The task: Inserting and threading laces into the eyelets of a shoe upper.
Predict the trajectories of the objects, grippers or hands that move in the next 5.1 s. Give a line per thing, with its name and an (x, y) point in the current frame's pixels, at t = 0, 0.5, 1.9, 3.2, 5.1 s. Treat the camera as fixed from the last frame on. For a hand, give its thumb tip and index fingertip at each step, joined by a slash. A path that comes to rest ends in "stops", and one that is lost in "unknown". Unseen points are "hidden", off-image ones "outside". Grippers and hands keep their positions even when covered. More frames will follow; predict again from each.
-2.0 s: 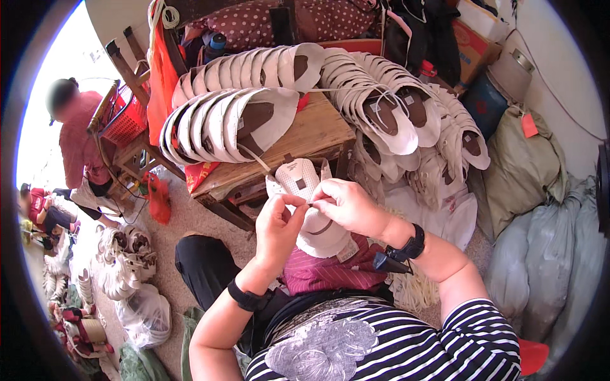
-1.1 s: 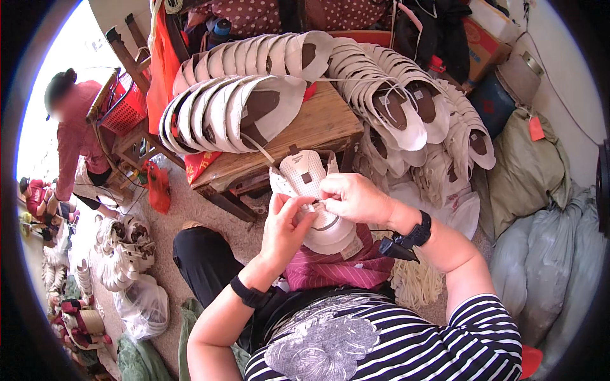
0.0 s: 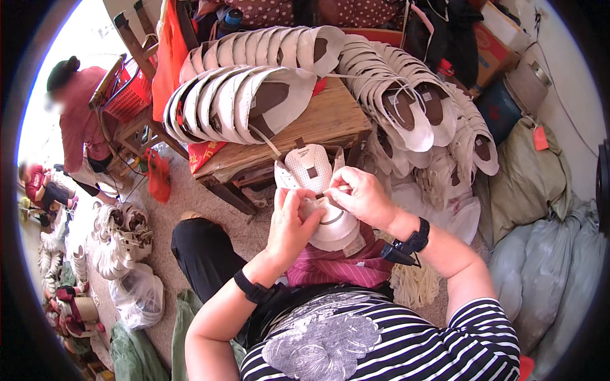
white shoe upper: (323, 206) (321, 203) (335, 193) (318, 201) (322, 203)
cream flat shoelace: (321, 196) (316, 192) (374, 191) (328, 197) (320, 195)
left hand: (320, 214)/(313, 196) (315, 208)/(313, 193) (268, 195)/(272, 188) (300, 203)/(297, 209) (308, 172)/(303, 180)
right hand: (329, 193)/(335, 189) (323, 186)/(324, 186) (464, 202)/(464, 199) (359, 176)/(354, 160) (332, 192)/(339, 186)

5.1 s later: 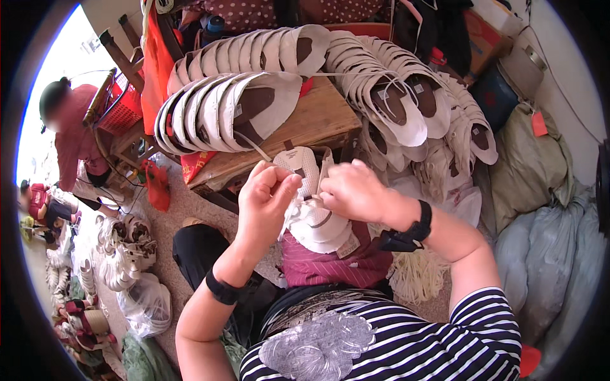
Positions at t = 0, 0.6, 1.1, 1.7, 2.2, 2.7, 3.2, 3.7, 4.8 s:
white shoe upper: (313, 208) (314, 206) (310, 206) (310, 212) (301, 197) (306, 204) (299, 208) (301, 207) (313, 201)
cream flat shoelace: (310, 200) (315, 196) (314, 187) (299, 193) (355, 157) (280, 176) (266, 138) (263, 164) (306, 192)
left hand: (295, 178)/(291, 186) (307, 194)/(307, 188) (293, 180)/(296, 182) (277, 170)/(282, 165) (325, 242)/(344, 237) (235, 169)/(262, 183) (212, 170)/(256, 197) (182, 151)/(206, 154) (114, 225)/(115, 217)
right hand: (323, 195)/(330, 188) (328, 197)/(329, 184) (313, 159)/(313, 167) (304, 174)/(300, 171) unknown

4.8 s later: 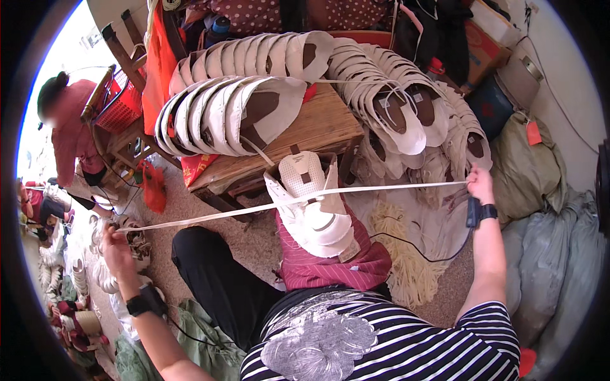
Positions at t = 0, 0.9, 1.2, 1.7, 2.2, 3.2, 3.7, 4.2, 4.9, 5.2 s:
white shoe upper: (313, 207) (311, 207) (308, 208) (308, 208) (308, 208) (311, 222) (308, 207) stops
cream flat shoelace: (305, 198) (307, 199) (304, 199) (302, 199) (307, 197) (292, 201) (307, 187) (314, 187) (311, 184) (306, 188)
left hand: (106, 230)/(108, 222) (282, 206)/(288, 214) (283, 207)/(290, 216) (279, 203)/(278, 188) (289, 197)/(282, 201) (264, 164)/(288, 181) (124, 197)/(131, 191) (279, 189)/(270, 173) (234, 190)/(238, 177) (198, 209)/(196, 208)
right hand: (471, 166)/(469, 160) (326, 190)/(327, 194) (326, 193)/(327, 188) (330, 193)/(322, 178) (327, 194)/(325, 181) (281, 143)/(256, 150) (431, 83)/(424, 82) (380, 110)/(371, 109) (430, 91)/(426, 86) (462, 90)/(457, 86)

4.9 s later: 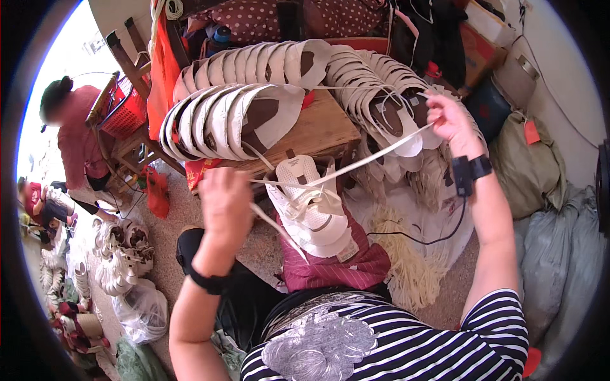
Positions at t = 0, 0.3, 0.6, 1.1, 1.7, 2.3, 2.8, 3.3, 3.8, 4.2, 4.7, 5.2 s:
white shoe upper: (312, 208) (311, 208) (312, 208) (308, 210) (310, 206) (312, 208) (310, 208) (308, 206) (314, 210) (317, 205) (314, 233) (309, 208)
cream flat shoelace: (315, 186) (309, 190) (292, 190) (282, 193) (305, 189) (304, 194) (306, 196) (302, 196) (314, 199) (319, 191) (275, 211) (300, 202)
left hand: (240, 190)/(244, 178) (205, 208)/(203, 207) (189, 189)/(198, 198) (157, 198)/(161, 199) (116, 209)/(120, 202) (226, 194)/(227, 183) (278, 204)/(280, 210) (279, 205)/(274, 206) (288, 197)/(290, 187) (298, 191)/(292, 191) (320, 195)/(318, 198) (262, 201)/(271, 197)
right hand: (432, 95)/(428, 90) (464, 93)/(459, 90) (336, 191)/(331, 184) (318, 199)/(321, 192) (436, 110)/(430, 103) (355, 167)/(351, 166) (332, 187)/(333, 185) (327, 187)/(324, 176) (339, 183)/(338, 177) (334, 175)/(339, 176) (324, 180)/(326, 183) (321, 178)/(319, 174)

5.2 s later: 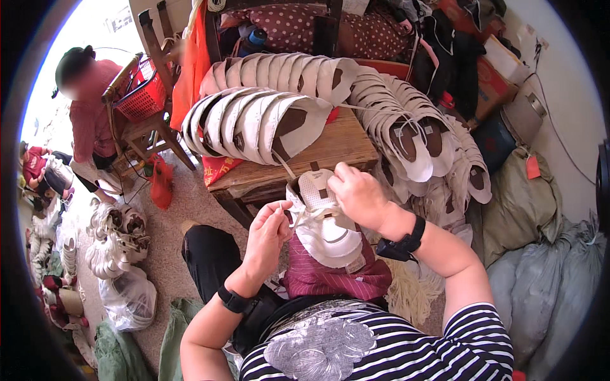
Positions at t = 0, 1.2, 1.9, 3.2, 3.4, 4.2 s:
white shoe upper: (325, 220) (326, 226) (322, 205) (334, 217) (331, 207) (330, 219)
cream flat shoelace: (316, 213) (307, 214) (273, 256) (330, 212) (335, 206) (327, 213)
left hand: (280, 208)/(290, 205) (286, 209)/(294, 204) (290, 212)/(288, 209) (318, 195)/(316, 192) (315, 199)/(316, 193) (317, 202)/(322, 196)
right hand: (338, 193)/(337, 188) (315, 198)/(311, 187) (280, 246)/(273, 241) (315, 299)/(315, 294) (325, 253)/(328, 247) (350, 185)/(353, 183)

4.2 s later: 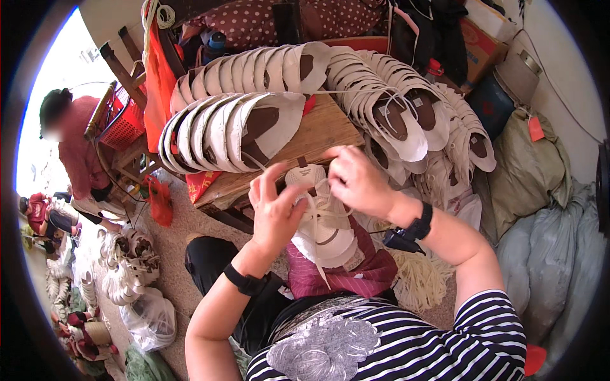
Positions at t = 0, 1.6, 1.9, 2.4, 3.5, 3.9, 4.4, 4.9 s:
cream flat shoelace: (315, 211) (311, 212) (309, 209) (310, 203) (306, 202) (305, 199) (299, 204) (307, 211)
left hand: (304, 202)/(308, 195) (303, 228)/(300, 228) (290, 219)/(283, 222) (290, 219)/(281, 221) (282, 204)/(282, 214) (240, 213)/(245, 223) (235, 210)/(239, 205) (281, 264)/(289, 261)
right hand: (337, 178)/(339, 175) (328, 196)/(329, 189) (329, 204)/(336, 203) (334, 185)/(340, 181) (320, 185)/(321, 182) (335, 186)/(336, 179) (320, 194)/(326, 185) (318, 193)/(322, 188)

